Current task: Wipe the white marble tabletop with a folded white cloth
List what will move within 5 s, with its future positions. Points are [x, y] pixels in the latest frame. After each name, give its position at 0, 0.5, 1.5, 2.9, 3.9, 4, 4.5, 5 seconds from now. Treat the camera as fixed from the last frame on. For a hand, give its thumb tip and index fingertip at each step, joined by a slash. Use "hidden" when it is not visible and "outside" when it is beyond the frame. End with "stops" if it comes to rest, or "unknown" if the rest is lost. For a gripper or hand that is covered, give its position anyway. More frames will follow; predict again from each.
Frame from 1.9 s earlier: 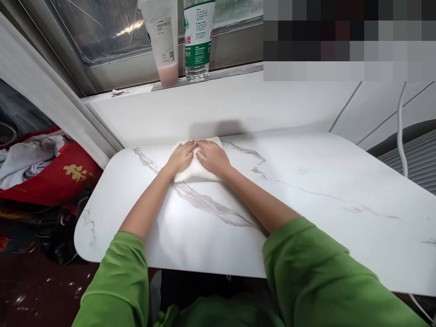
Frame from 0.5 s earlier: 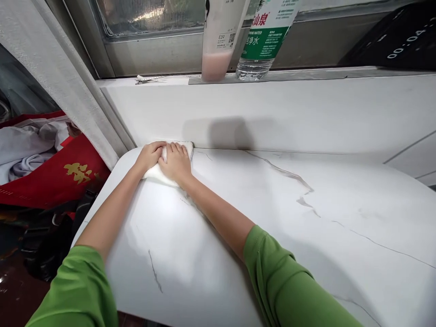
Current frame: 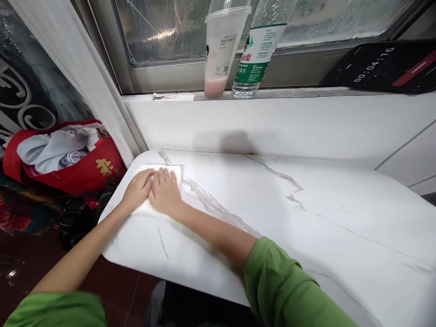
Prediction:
folded white cloth: [157, 190] [144, 189] [186, 247] [345, 296] [299, 182] [307, 190] outside outside
left hand: [150, 180]/[156, 173] [141, 177]/[146, 169] [186, 234]/[182, 207] [360, 288]/[335, 242] [308, 176]/[299, 162] [315, 184]/[306, 169] outside outside
right hand: [151, 188]/[156, 172] [142, 184]/[144, 170] [185, 241]/[178, 212] [361, 278]/[333, 246] [313, 173]/[296, 167] [321, 180]/[302, 173] outside outside

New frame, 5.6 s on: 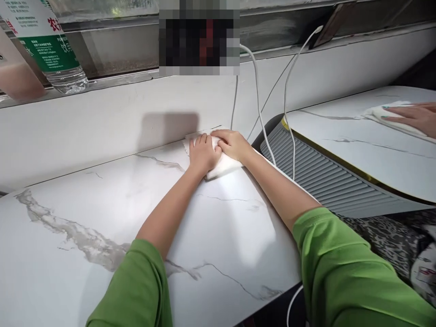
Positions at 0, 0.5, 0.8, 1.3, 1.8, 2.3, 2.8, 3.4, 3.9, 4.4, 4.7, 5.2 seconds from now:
folded white cloth: [217, 155] [214, 154] [213, 171] [220, 253] [199, 230] [171, 169] [169, 174] [137, 313] [123, 199] [120, 190] [114, 225] outside
left hand: [216, 146]/[211, 137] [213, 146]/[209, 137] [214, 166]/[208, 153] [229, 246]/[217, 213] [205, 226]/[198, 201] [167, 162]/[169, 150] [165, 166]/[166, 156] [130, 290]/[135, 252] [117, 191]/[119, 178] [116, 183]/[118, 171] [116, 221]/[116, 201] outside/[77, 290]
right hand: [220, 143]/[208, 138] [214, 141]/[204, 135] [213, 158]/[204, 150] [225, 232]/[211, 209] [203, 213]/[193, 199] [170, 157]/[165, 155] [173, 159]/[163, 155] [141, 305]/[116, 274] [120, 190]/[105, 182] [120, 181]/[109, 173] [118, 220]/[106, 204] outside/[39, 320]

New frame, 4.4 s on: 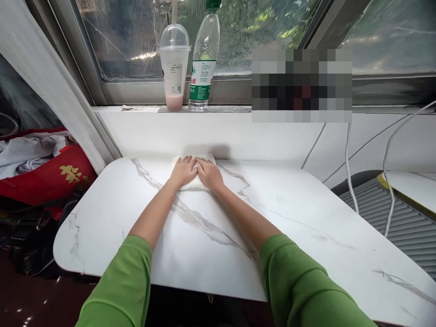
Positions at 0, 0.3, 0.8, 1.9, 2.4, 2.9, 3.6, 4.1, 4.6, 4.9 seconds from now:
folded white cloth: [195, 174] [190, 192] [160, 243] [153, 178] [91, 250] [107, 205] [127, 172] [151, 242] [179, 191] [189, 175]
left hand: [196, 167]/[197, 160] [193, 190]/[194, 178] [165, 234]/[170, 214] [151, 173]/[154, 165] [91, 239]/[106, 226] [107, 193]/[115, 182] [125, 164]/[130, 160] [146, 231]/[150, 207] [179, 186]/[180, 175] [186, 168]/[187, 162]
right hand: [201, 166]/[192, 159] [198, 189]/[189, 176] [166, 243]/[155, 214] [154, 174]/[153, 166] [81, 271]/[87, 228] [103, 198]/[107, 182] [121, 166]/[125, 158] [147, 238]/[141, 214] [182, 182]/[171, 174] [189, 167]/[180, 162]

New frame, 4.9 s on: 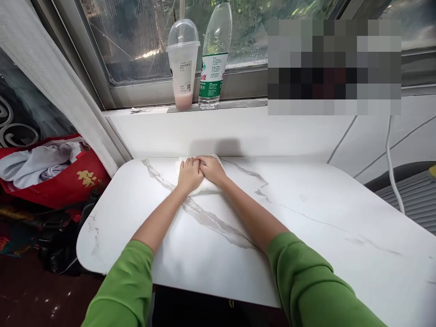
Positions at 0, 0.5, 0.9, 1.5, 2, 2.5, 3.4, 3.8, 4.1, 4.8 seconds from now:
folded white cloth: [201, 175] [218, 210] [259, 249] [250, 175] [264, 198] [410, 289] [313, 174] [318, 187] [326, 237] [288, 188]
left hand: [198, 168]/[198, 161] [223, 204]/[220, 187] [275, 249]/[266, 218] [257, 168]/[254, 159] [276, 196]/[266, 183] [422, 286]/[389, 235] [318, 161]/[309, 155] [320, 179]/[312, 167] [330, 226]/[321, 203] [288, 175]/[285, 165]
right hand: [201, 166]/[191, 162] [225, 198]/[212, 188] [273, 235]/[252, 216] [258, 161]/[248, 158] [272, 184]/[256, 177] [410, 272]/[384, 233] [318, 160]/[309, 152] [323, 177]/[314, 167] [336, 225]/[323, 204] [293, 177]/[284, 168]

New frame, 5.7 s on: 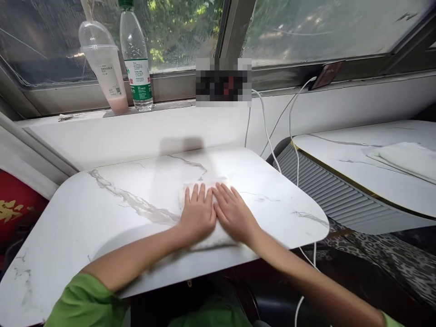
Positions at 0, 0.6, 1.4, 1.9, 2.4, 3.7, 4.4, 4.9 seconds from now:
folded white cloth: [210, 216] [197, 200] [182, 184] [179, 258] [159, 177] [121, 229] [121, 183] [87, 277]
left hand: [213, 205]/[211, 190] [195, 191]/[196, 178] [181, 176]/[181, 166] [175, 237]/[179, 219] [154, 163]/[160, 163] [118, 216]/[124, 201] [117, 175]/[120, 169] [78, 271]/[90, 241]
right hand: [214, 203]/[208, 187] [198, 188]/[194, 177] [187, 174]/[181, 167] [178, 247]/[171, 218] [157, 167]/[155, 162] [121, 226]/[113, 208] [119, 180]/[120, 169] [75, 292]/[81, 250]

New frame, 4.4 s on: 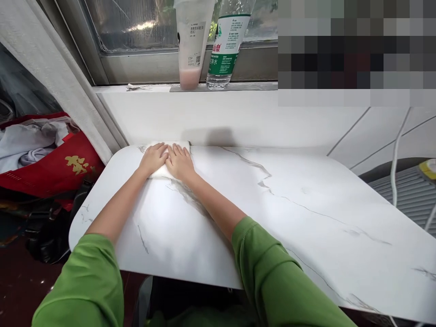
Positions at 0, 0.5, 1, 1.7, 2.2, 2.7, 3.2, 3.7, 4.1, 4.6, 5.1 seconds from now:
folded white cloth: [168, 162] [138, 243] [123, 190] [138, 158] [115, 234] [154, 194] [175, 160] [195, 260] [216, 215] [215, 160] [261, 225]
left hand: [166, 154]/[168, 147] [132, 235]/[141, 211] [122, 174]/[128, 169] [137, 149]/[141, 144] [111, 220]/[118, 200] [150, 184]/[151, 173] [176, 152]/[175, 147] [197, 242]/[198, 215] [218, 200]/[215, 183] [217, 151]/[217, 147] [267, 214]/[264, 192]
right hand: [168, 159]/[169, 147] [128, 252]/[134, 216] [120, 183]/[126, 169] [135, 156]/[139, 144] [102, 249]/[111, 207] [153, 186]/[145, 175] [178, 155]/[173, 148] [200, 256]/[187, 222] [220, 205]/[208, 187] [220, 154]/[211, 147] [271, 218]/[252, 195]

